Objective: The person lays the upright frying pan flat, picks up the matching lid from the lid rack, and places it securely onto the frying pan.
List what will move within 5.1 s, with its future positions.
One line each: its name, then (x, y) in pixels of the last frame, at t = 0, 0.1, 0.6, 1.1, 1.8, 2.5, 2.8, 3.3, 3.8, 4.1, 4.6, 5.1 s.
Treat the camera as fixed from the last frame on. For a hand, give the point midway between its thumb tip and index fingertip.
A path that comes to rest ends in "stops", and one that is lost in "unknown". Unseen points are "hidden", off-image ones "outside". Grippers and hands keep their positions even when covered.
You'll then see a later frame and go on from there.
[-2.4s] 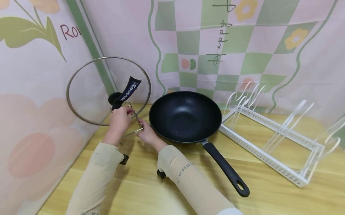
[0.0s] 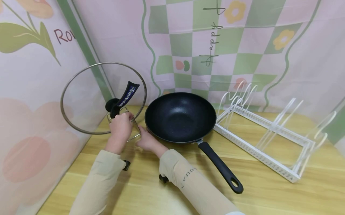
glass pan lid with black handle: (103, 99) (103, 98) (103, 100) (103, 101) (101, 103) (102, 105) (102, 106) (102, 107) stops
small metal wire lid rack: (123, 127) (124, 126) (123, 128) (124, 129) (124, 131) (125, 132) (125, 133) (125, 135) (125, 136) stops
left hand: (138, 117) (138, 117) (139, 118) (139, 119) (139, 120) (140, 122) (140, 123) (142, 124) (141, 125) (141, 125) stops
right hand: (146, 134) (146, 134) (146, 135) (147, 137) (147, 138) (148, 139) (149, 139) (149, 141) stops

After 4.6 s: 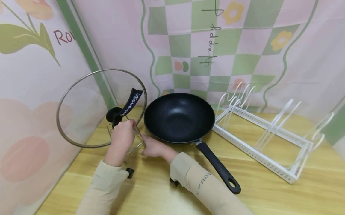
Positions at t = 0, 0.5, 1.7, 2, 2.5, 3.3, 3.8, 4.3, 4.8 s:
left hand: (142, 125) (143, 126) (143, 130) stops
right hand: (149, 143) (150, 143) (151, 145) (153, 150) (151, 142) (151, 95) (136, 109) stops

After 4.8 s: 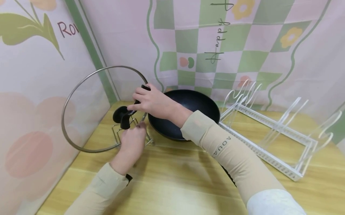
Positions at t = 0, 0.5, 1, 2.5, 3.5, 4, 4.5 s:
glass pan lid with black handle: (106, 109) (105, 106) (102, 102) (102, 77) (126, 68) (138, 62) (148, 59)
left hand: (150, 128) (150, 128) (149, 129) (149, 132) (150, 124) (144, 121) (135, 110)
right hand: (140, 106) (141, 103) (142, 99) (147, 85) (166, 82) (176, 79) (184, 76)

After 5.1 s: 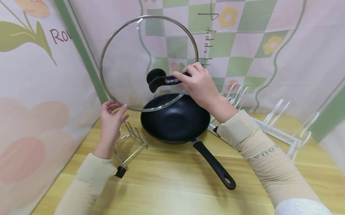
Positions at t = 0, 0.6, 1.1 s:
glass pan lid with black handle: (149, 63) (154, 64) (157, 64)
left hand: (129, 103) (132, 103) (136, 103)
right hand: (181, 80) (185, 79) (188, 77)

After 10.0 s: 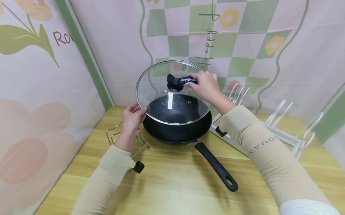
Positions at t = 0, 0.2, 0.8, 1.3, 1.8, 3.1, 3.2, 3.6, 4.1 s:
glass pan lid with black handle: (175, 93) (175, 93) (175, 95) (175, 97) (176, 99) (176, 101) stops
left hand: (150, 105) (150, 105) (151, 106) (151, 108) (152, 110) (152, 112) (152, 112) (151, 113) (156, 114)
right hand: (193, 80) (193, 80) (193, 81) (193, 84) (194, 85) (194, 87) stops

